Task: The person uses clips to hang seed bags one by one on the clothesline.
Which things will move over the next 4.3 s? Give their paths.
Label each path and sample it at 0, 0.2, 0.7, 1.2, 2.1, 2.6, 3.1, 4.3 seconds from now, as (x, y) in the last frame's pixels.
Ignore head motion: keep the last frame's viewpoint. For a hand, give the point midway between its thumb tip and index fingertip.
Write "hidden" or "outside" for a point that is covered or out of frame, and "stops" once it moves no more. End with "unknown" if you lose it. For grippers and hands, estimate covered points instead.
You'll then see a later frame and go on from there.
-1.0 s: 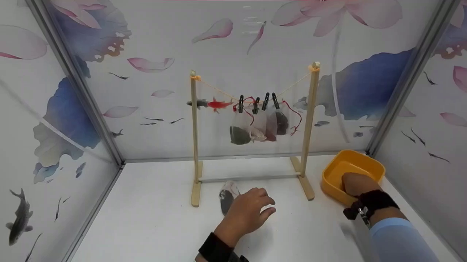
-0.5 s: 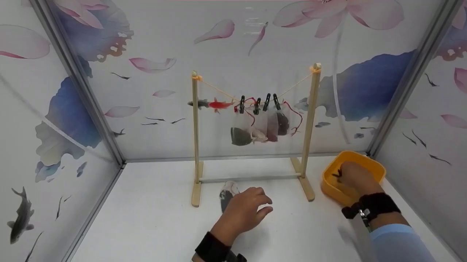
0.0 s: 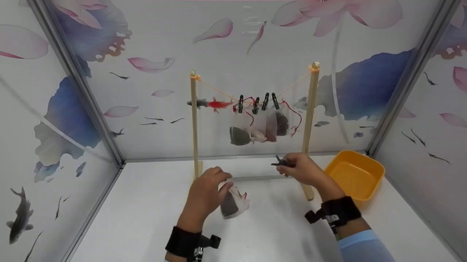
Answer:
dark green clip: (283, 163) (260, 169) (240, 184) (229, 178) (223, 173) (214, 169) (216, 152) (222, 97)
mesh bag of dark seeds: (233, 202) (233, 202) (233, 202) (232, 200) (231, 197) (236, 178) (228, 142) (227, 123)
left hand: (236, 181) (226, 175) (238, 182) (228, 180) (220, 176) (212, 171) (213, 150) (221, 90)
right hand: (282, 170) (261, 175) (242, 191) (242, 187) (236, 188) (240, 172) (234, 137) (232, 113)

